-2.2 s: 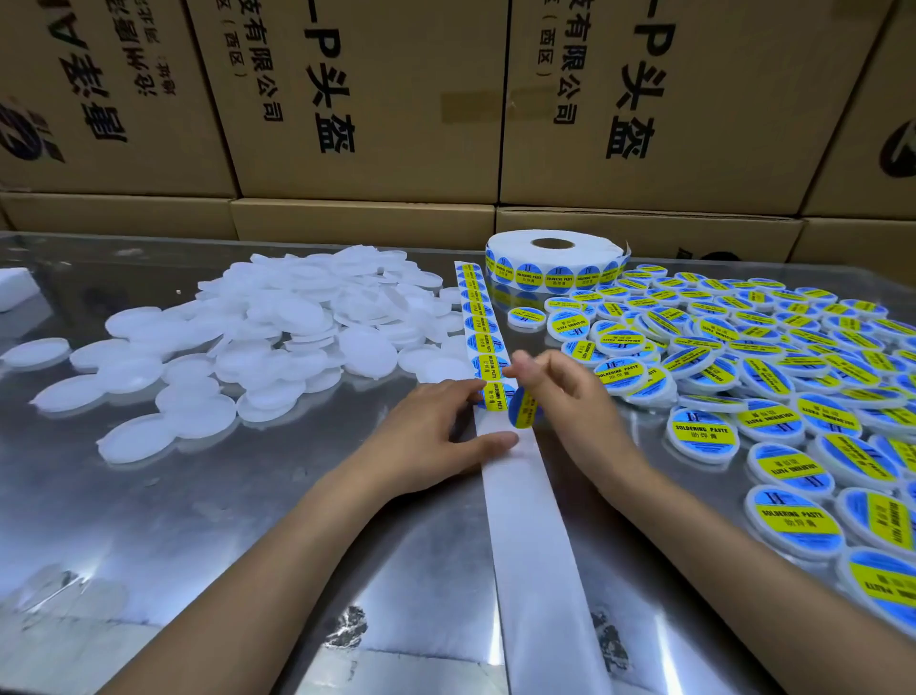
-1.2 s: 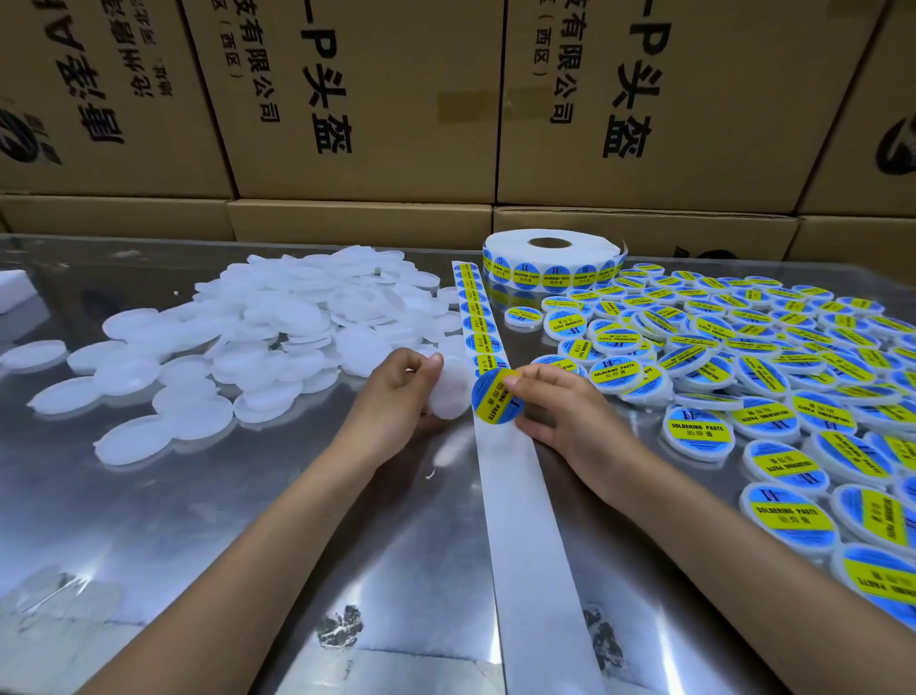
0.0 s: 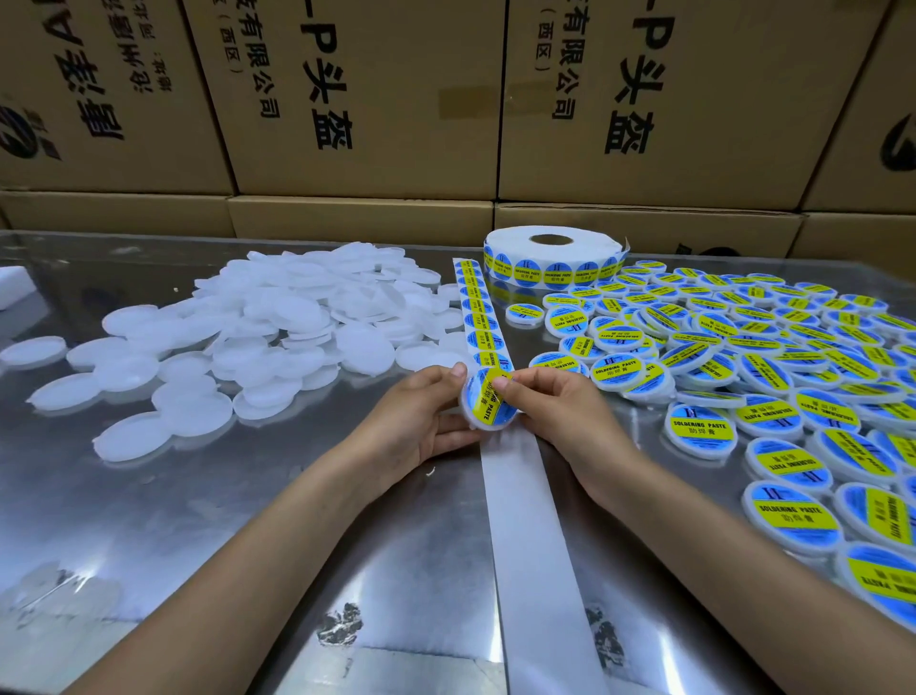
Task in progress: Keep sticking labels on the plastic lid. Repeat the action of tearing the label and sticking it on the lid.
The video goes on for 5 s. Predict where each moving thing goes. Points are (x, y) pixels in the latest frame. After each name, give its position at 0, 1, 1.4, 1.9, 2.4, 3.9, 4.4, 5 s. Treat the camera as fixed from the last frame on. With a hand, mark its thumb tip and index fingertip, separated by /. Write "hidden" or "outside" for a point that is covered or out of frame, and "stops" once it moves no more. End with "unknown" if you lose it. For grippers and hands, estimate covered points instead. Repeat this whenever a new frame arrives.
round blue-yellow label: (491, 397) (511, 386) (511, 388) (480, 391) (575, 360) (578, 368) stops
white plastic lid: (488, 398) (511, 387) (511, 388) (480, 391) (575, 360) (578, 368) stops
round blue-yellow label: (491, 398) (491, 398) (491, 398) (491, 398) (491, 398) (508, 408) (546, 403) (503, 353)
white plastic lid: hidden hidden hidden hidden hidden (469, 427) (469, 427) (449, 420)
left hand: (469, 367)/(486, 379) (484, 366)/(515, 380) (530, 415)/(525, 383) (468, 342)/(478, 386) (471, 403)/(461, 364) (510, 426)/(501, 384) (513, 446)/(501, 392) (489, 446)/(461, 380)
right hand: (490, 381)/(489, 392) (462, 398)/(501, 393) (526, 340)/(515, 410) (488, 369)/(494, 413) (571, 363)/(567, 369) (506, 415)/(502, 391) (539, 334)/(516, 375) (534, 349)/(515, 342)

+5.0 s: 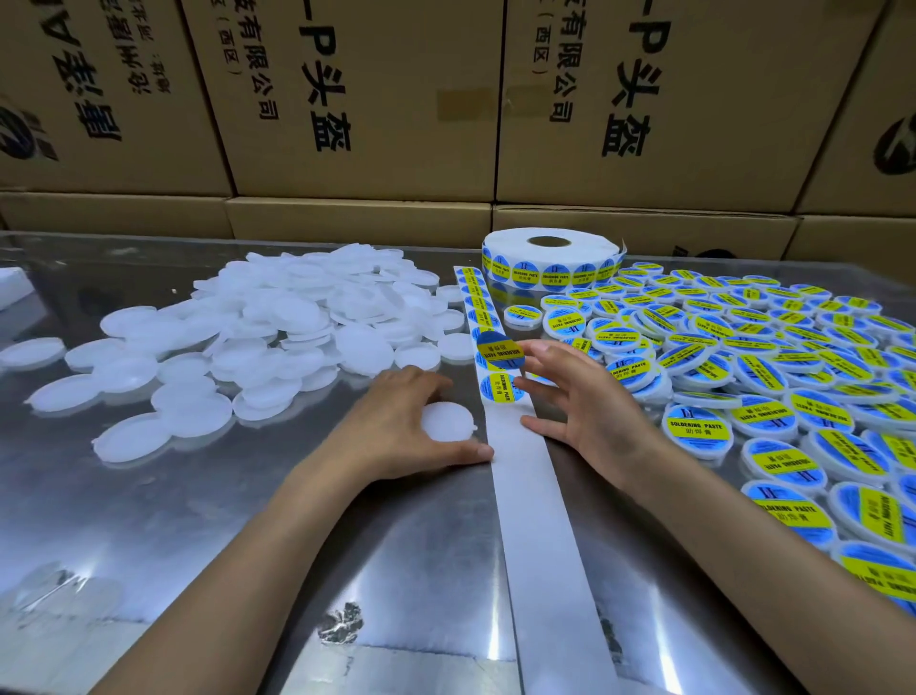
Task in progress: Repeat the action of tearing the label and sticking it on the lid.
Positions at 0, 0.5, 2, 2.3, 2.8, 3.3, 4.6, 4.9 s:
round blue-yellow label: (501, 354) (504, 366) (495, 396) (494, 394) (513, 393) (516, 400) (619, 351) (619, 357)
white plastic lid: (448, 421) (455, 414) (493, 397) (493, 396) (513, 394) (516, 402) (619, 351) (619, 357)
left hand: (488, 447)/(459, 381) (479, 431)/(460, 360) (511, 432)/(497, 328) (513, 429)/(489, 334) (529, 436)/(500, 332) (544, 438)/(517, 344) (504, 437)/(506, 404) (505, 437)/(506, 408)
right hand: (532, 350)/(513, 344) (520, 367)/(522, 362) (505, 378)/(501, 385) (497, 383)/(501, 377) (472, 398)/(492, 409) (516, 352)/(507, 413) (598, 364)/(612, 352) (539, 370)/(526, 350)

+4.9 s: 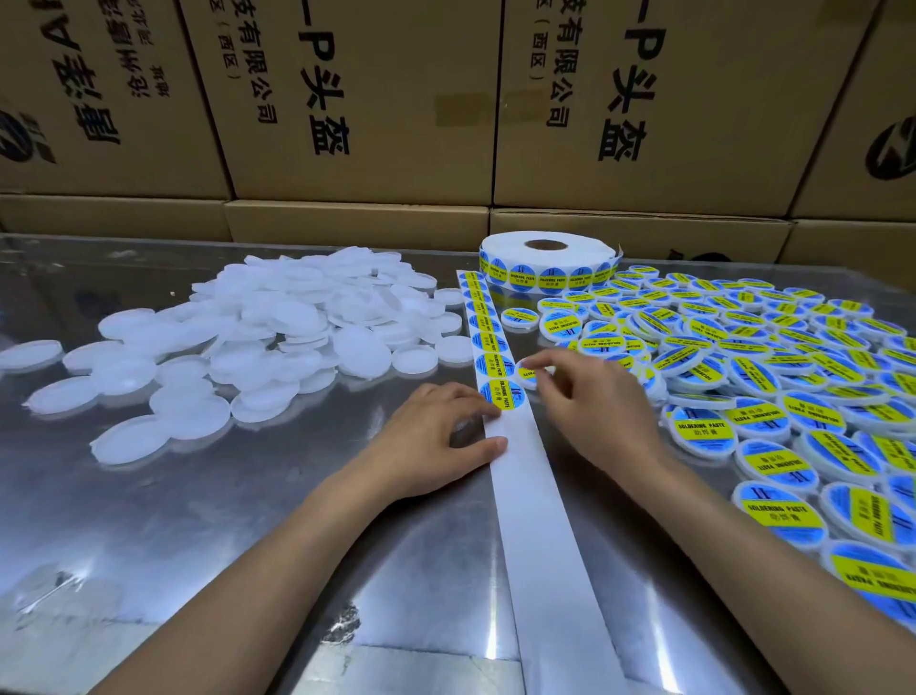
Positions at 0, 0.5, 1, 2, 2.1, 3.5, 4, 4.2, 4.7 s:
round blue-yellow label: (501, 394) (495, 417) (497, 425) (521, 408) (507, 391) (481, 409) stops
white plastic lid: (459, 416) (459, 416) (459, 416) hidden hidden (478, 411) (483, 411) stops
left hand: (502, 439)/(503, 411) (508, 435)/(499, 390) (507, 444)/(496, 383) (496, 433)/(492, 408) (486, 424)/(487, 408) (467, 361)/(488, 390) (471, 359)/(491, 390) (472, 361)/(492, 391) (475, 365)/(495, 394)
right hand: (535, 373)/(523, 353) (506, 403)/(487, 392) (496, 423)/(494, 372) (517, 352)/(501, 386) (522, 349)/(510, 374) (493, 385)/(484, 396) (490, 386)/(486, 394) stops

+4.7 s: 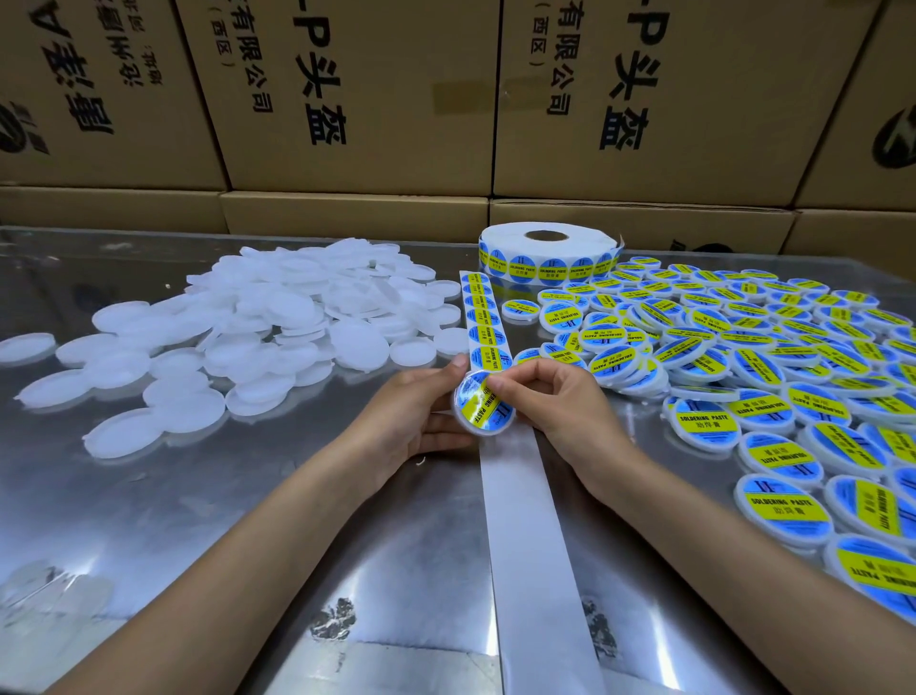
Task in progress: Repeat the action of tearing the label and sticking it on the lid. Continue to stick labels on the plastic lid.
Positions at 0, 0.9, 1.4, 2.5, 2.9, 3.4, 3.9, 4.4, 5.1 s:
label backing strip: (514, 476) (514, 476) (514, 476) (492, 474) (488, 474) (488, 474) (481, 472) (514, 458) (513, 461)
round blue-yellow label: (484, 403) (489, 400) (490, 403) (553, 405) hidden hidden hidden hidden hidden
white plastic lid: (484, 403) (489, 400) (490, 403) (553, 405) hidden hidden hidden hidden hidden
left hand: (473, 357)/(493, 386) (492, 368)/(502, 385) (518, 404)/(511, 379) (502, 435)/(508, 410) (496, 425)/(507, 413) (495, 427)/(505, 415) (469, 395)/(456, 352) (406, 322)/(386, 271) (419, 358)/(387, 320)
right hand: (487, 383)/(492, 385) (474, 372)/(480, 375) (497, 353)/(481, 406) (561, 380)/(583, 381) (513, 395)/(510, 363) (613, 384)/(609, 366) (494, 407)/(484, 381) (493, 406)/(502, 387) (493, 402)/(501, 387)

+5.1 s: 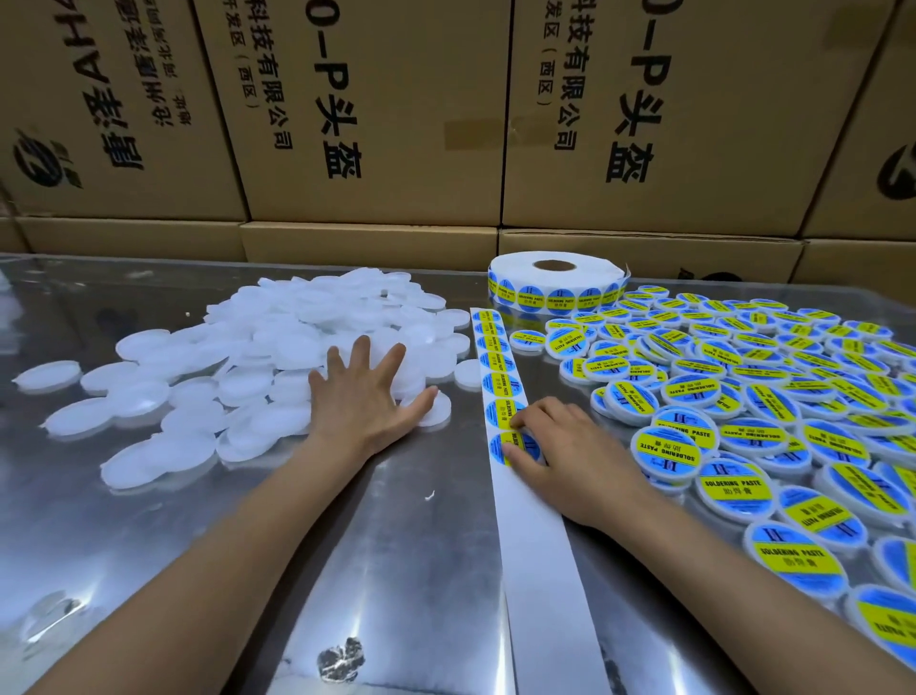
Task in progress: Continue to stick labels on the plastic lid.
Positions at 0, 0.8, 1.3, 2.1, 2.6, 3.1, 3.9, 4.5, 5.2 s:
round blue-yellow label: (512, 447) (515, 424) (513, 437) (522, 394) (518, 401) (506, 410) (503, 419) (501, 411) (521, 413)
white plastic lid: (432, 408) (457, 439) (457, 439) (461, 440) (459, 431) (490, 417) (500, 421) (501, 413) (521, 414)
left hand: (428, 389)/(398, 351) (440, 403)/(413, 357) (504, 450)/(502, 387) (499, 456)/(492, 411) (465, 427)/(458, 434) (471, 387)/(491, 403) (475, 391)/(503, 406) (470, 389)/(494, 400) (490, 395)/(528, 408)
right hand: (501, 435)/(509, 419) (512, 430)/(511, 396) (506, 439)/(515, 428) (529, 384)/(536, 394) (524, 395)/(528, 398) (514, 399)/(510, 405) (510, 407)/(512, 412) (491, 414)/(500, 402) (474, 408)/(493, 425)

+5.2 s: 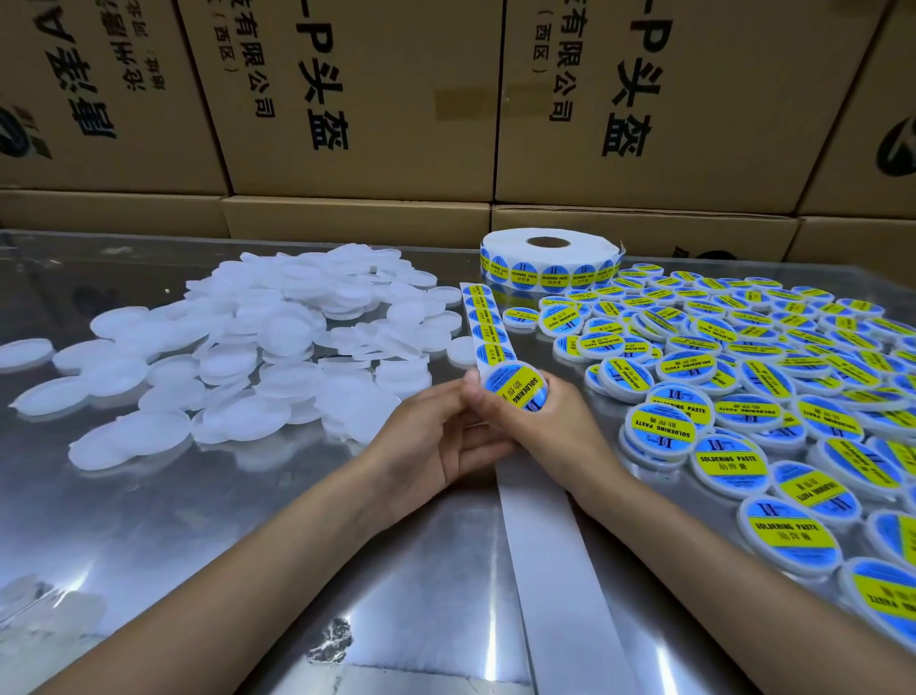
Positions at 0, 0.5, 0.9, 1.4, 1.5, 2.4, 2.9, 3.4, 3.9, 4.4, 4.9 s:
round blue-yellow label: (515, 388) (518, 399) (499, 397) (562, 352) (580, 359) (583, 367) (580, 372) (580, 372) (580, 372) (580, 372) hidden
white plastic lid: (515, 390) (518, 399) (499, 397) (562, 352) (580, 360) (583, 367) (580, 373) (580, 373) (580, 373) (580, 373) hidden
round blue-yellow label: hidden hidden hidden (500, 389) (500, 389) (500, 389) (500, 389) (504, 404) (506, 424) (507, 415) (559, 429)
white plastic lid: hidden hidden hidden (404, 372) (404, 372) (404, 372) (404, 372) (412, 383) (448, 427) (454, 444) (454, 444)
left hand: (482, 371)/(522, 384) (527, 410)/(538, 380) (485, 367)/(515, 375) (531, 452)/(535, 421) (531, 457)/(537, 432) (528, 460)/(535, 448) (501, 435)/(524, 436) (430, 405)/(427, 374) (478, 428)/(497, 393) (494, 441)/(492, 385) (512, 469)/(508, 403)
right hand: (466, 384)/(485, 402) (543, 336)/(509, 404) (496, 353)/(482, 391) (557, 340)/(573, 346) (562, 358)/(583, 341) (542, 393)/(562, 350) (507, 404)/(494, 393) (504, 415)/(517, 420) (499, 422)/(496, 380) (496, 425)/(498, 399) (576, 320)/(561, 406)

